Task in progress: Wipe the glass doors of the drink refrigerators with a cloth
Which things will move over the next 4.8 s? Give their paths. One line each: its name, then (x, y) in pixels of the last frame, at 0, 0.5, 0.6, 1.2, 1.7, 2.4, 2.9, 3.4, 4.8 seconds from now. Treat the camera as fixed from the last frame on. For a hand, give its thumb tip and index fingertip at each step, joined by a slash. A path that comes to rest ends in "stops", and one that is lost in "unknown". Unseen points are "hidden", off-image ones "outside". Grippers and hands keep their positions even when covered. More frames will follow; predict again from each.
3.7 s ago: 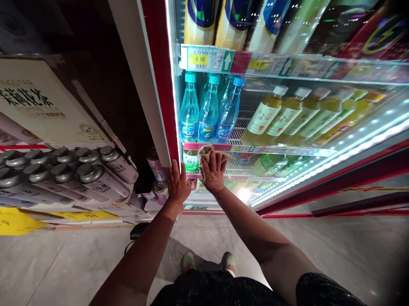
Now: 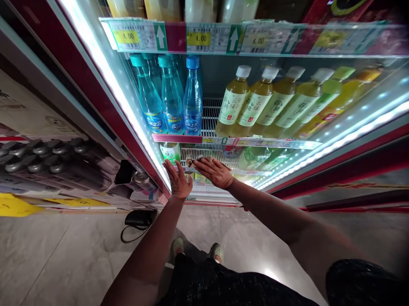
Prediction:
beige cleaning cloth: (201, 164) (221, 163) (232, 156) (251, 157) (264, 156) (269, 169) (283, 168) (317, 173) (288, 173)
left hand: (189, 176)/(178, 159) (204, 177)/(198, 159) (207, 176)/(202, 158) (222, 173)/(208, 157) (228, 168)/(211, 153) (227, 169)/(208, 154) (228, 169)/(210, 154) (247, 172)/(232, 155) (233, 187)/(239, 172)
right hand: (205, 172)/(194, 166) (224, 172)/(213, 166) (229, 168)/(220, 161) (246, 169)/(240, 162) (258, 170)/(253, 162) (267, 177)/(258, 170) (273, 175)/(269, 168) (298, 177)/(314, 167) (268, 177)/(287, 171)

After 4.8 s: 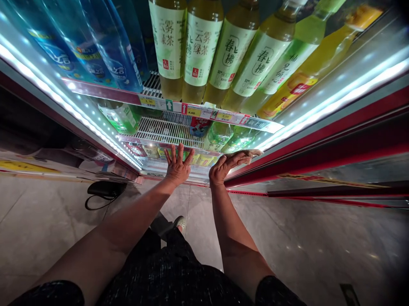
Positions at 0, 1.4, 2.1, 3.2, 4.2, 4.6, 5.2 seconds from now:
beige cleaning cloth: (244, 156) (219, 154) (200, 148) (192, 155) (200, 136) (193, 141) (190, 148)
left hand: (188, 166)/(194, 149) (182, 168)/(187, 153) (169, 164)/(172, 148) (164, 164)/(172, 151) (163, 165)/(168, 151) stops
right hand: (225, 158)/(243, 154) (213, 164)/(203, 157) (197, 160)/(186, 152) (184, 163)/(181, 156) (193, 151)/(182, 142) (194, 153)/(180, 145) (191, 156)/(175, 151)

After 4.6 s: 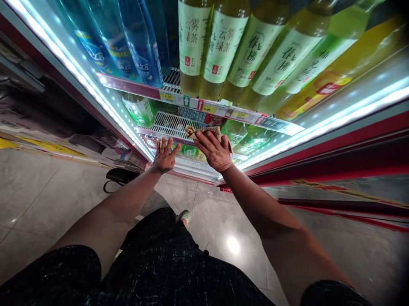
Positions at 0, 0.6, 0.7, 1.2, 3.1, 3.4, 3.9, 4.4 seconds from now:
beige cleaning cloth: (206, 137) (201, 144) (202, 144) (198, 143) hidden (171, 142) (171, 143) (163, 141)
left hand: (173, 158)/(179, 145) (174, 159)/(178, 145) (174, 159)/(178, 145) (171, 158)/(175, 142) (174, 153)/(168, 138) (164, 151)/(159, 141) (163, 153)/(164, 141) (155, 148)/(154, 136)
right hand: (205, 149)/(192, 139) (202, 151)/(188, 145) (201, 153)/(187, 147) (196, 152)/(182, 145) unknown

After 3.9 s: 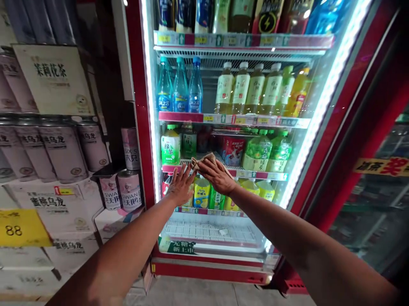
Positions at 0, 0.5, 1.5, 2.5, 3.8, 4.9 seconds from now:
beige cleaning cloth: (208, 164) (201, 162) (186, 137) (154, 125) (175, 130) (227, 130)
left hand: (193, 190)/(196, 170) (184, 182)/(188, 163) (171, 164)/(164, 142) (166, 167)/(163, 147) (162, 169)/(158, 143) (182, 164)/(172, 144)
right hand: (209, 176)/(197, 171) (203, 171)/(190, 166) (187, 150)/(175, 142) (156, 136)/(143, 129) (174, 142)/(159, 133) (219, 146)/(212, 136)

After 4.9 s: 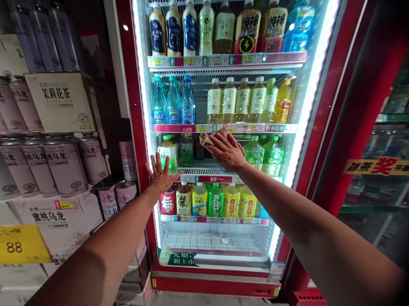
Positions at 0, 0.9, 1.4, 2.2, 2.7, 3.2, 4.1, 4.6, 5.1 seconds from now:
beige cleaning cloth: (217, 139) (254, 136) (283, 133) (313, 141) (309, 157) (301, 164) (260, 161) (243, 163) (237, 159)
left hand: (177, 173)/(167, 155) (182, 172)/(173, 153) (218, 170)/(220, 145) (218, 177)/(220, 145) (218, 178)/(223, 149) (217, 178)/(226, 155) (217, 178)/(226, 159) (219, 178)/(226, 160) (216, 178)/(221, 161)
right hand: (211, 155)/(204, 146) (244, 153)/(240, 142) (264, 148)/(266, 133) (290, 150)/(296, 137) (290, 160)/(301, 149) (281, 169)/(293, 158) (251, 173)/(251, 159) (236, 176)/(232, 165) (232, 173)/(226, 162)

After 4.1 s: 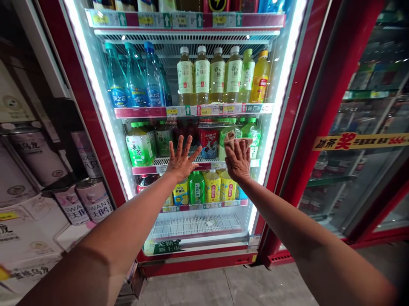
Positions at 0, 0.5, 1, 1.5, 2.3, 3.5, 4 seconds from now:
beige cleaning cloth: (236, 144) (219, 147) (213, 144) (205, 138) (179, 149) (153, 145) (131, 145)
left hand: (195, 166)/(202, 145) (196, 166)/(202, 145) (193, 165)/(197, 147) (181, 169)/(185, 152) (163, 172)/(168, 157) (136, 179)/(128, 161) (135, 181)/(126, 164)
right hand: (228, 157)/(227, 143) (213, 162)/(209, 151) (209, 159)/(202, 148) (200, 155)/(192, 145) (182, 163)/(170, 157) (149, 162)/(138, 152) (130, 161)/(117, 151)

